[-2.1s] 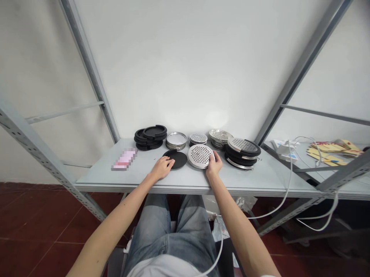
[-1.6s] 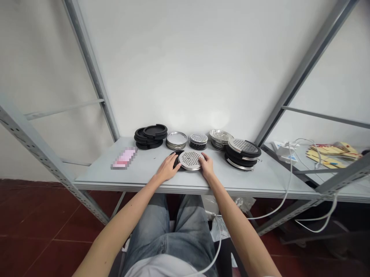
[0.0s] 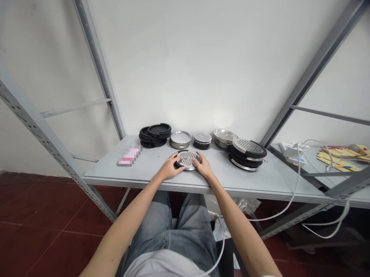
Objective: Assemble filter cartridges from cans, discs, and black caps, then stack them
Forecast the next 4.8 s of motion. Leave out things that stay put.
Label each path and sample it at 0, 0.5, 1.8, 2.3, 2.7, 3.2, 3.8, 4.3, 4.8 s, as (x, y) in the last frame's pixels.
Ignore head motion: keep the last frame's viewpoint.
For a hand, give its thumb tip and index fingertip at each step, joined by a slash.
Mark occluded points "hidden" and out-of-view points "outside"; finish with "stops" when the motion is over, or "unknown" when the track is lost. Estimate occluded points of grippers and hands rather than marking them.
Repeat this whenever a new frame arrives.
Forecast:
left hand: (184, 168)/(183, 157) (180, 165)/(177, 150) (179, 161)/(178, 153) (182, 165)/(179, 154) (183, 167)/(179, 154) (184, 169)/(179, 153) (184, 172)/(178, 152) stops
right hand: (193, 159)/(195, 153) (191, 162)/(196, 152) (189, 167)/(195, 151) (189, 168)/(195, 152) (189, 167)/(195, 153) (197, 159)/(196, 157) (192, 164)/(192, 158) (190, 174)/(192, 153) (190, 171)/(193, 157)

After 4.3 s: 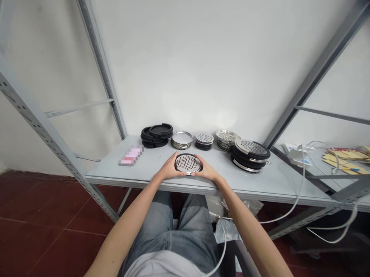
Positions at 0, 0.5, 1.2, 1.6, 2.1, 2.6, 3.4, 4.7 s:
left hand: (185, 175)/(179, 152) (186, 175)/(179, 152) (186, 173)/(180, 152) (186, 174)/(182, 152) (186, 171)/(181, 154) (184, 169)/(179, 154) stops
right hand: (192, 175)/(193, 154) (192, 172)/(195, 157) (192, 172)/(196, 155) (192, 173)/(196, 155) (192, 171)/(196, 154) (197, 161)/(199, 153) (190, 170)/(197, 152) (192, 168)/(192, 159)

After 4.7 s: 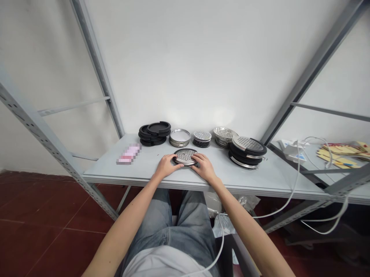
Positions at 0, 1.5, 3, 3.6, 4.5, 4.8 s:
black plastic cap: (186, 157) (184, 157) (259, 128) (247, 140) stops
metal can with perforated top: (186, 156) (185, 156) (260, 128) (248, 138) stops
left hand: (183, 165)/(179, 156) (180, 164)/(180, 158) (175, 158)/(176, 159) stops
right hand: (190, 165)/(189, 156) (188, 165)/(182, 157) (264, 135)/(262, 126) (255, 145)/(249, 139) (248, 147)/(250, 142) (251, 147)/(252, 142)

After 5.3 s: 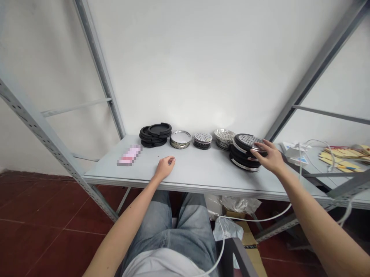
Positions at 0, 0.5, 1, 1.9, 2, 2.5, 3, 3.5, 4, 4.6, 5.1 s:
shallow open silver can: (180, 137) (180, 137) (180, 137) (180, 137) (180, 137) (180, 137) (180, 137) (180, 137) (181, 137) (182, 137) (187, 152)
left hand: (175, 160)/(176, 159) (175, 160)/(176, 161) (174, 160)/(176, 161) (181, 165)/(182, 161) (182, 163)/(183, 158) (186, 162)/(185, 158) (185, 162)/(184, 157) (187, 151)/(184, 144) (185, 152)/(183, 144) (186, 150)/(187, 142) (187, 163)/(193, 163)
right hand: (253, 150)/(254, 144) (262, 146)/(257, 142) (217, 157)/(214, 151) (199, 164)/(199, 159) stops

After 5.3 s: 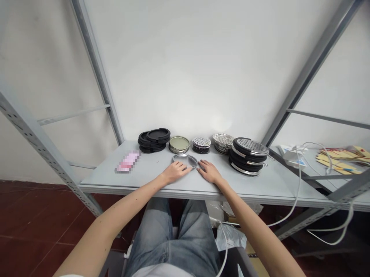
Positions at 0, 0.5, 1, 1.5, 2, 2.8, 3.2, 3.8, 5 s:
perforated metal disc: (202, 142) (202, 142) (202, 142) (202, 142) (202, 142) (202, 142) (202, 142) (201, 142) (199, 150)
left hand: (185, 171)/(191, 169) (181, 170)/(183, 167) (181, 169)/(180, 165) (181, 171)/(181, 164) (184, 175)/(186, 166) (184, 175)/(186, 169) (184, 174)/(185, 168) (183, 174)/(184, 164) (183, 172)/(182, 164)
right hand: (198, 168)/(198, 162) (197, 168)/(198, 163) (197, 168)/(197, 163) (199, 167)/(199, 161) (199, 167)/(199, 162) (201, 157)/(203, 151) (201, 157)/(202, 147) (202, 156)/(202, 146) (202, 161)/(197, 153)

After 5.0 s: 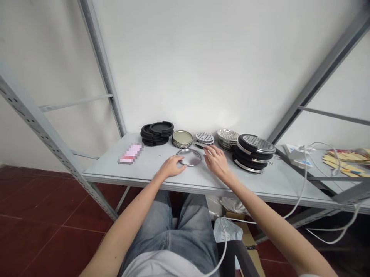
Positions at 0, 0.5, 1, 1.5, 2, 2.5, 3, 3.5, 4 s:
shallow open silver can: (189, 157) (188, 156) (189, 157) (192, 163) (191, 162) (192, 168) stops
perforated metal disc: (203, 145) (190, 158) (193, 159) (195, 164) (196, 164) (199, 165) (198, 161) (194, 163) (194, 164)
left hand: (185, 166)/(185, 158) (180, 160)/(180, 157) (181, 161)/(181, 159) (181, 162)/(183, 162) (179, 161)/(183, 159) (179, 161)/(184, 159) (180, 162)/(183, 161) (181, 160)/(182, 152) (188, 178)/(186, 154)
right hand: (206, 156)/(201, 148) (197, 171)/(191, 164) (201, 165)/(198, 161) (206, 160)/(205, 166) (206, 160)/(205, 165) (209, 158)/(207, 159) (208, 157)/(208, 158) (204, 159)/(203, 160) (204, 161)/(202, 161)

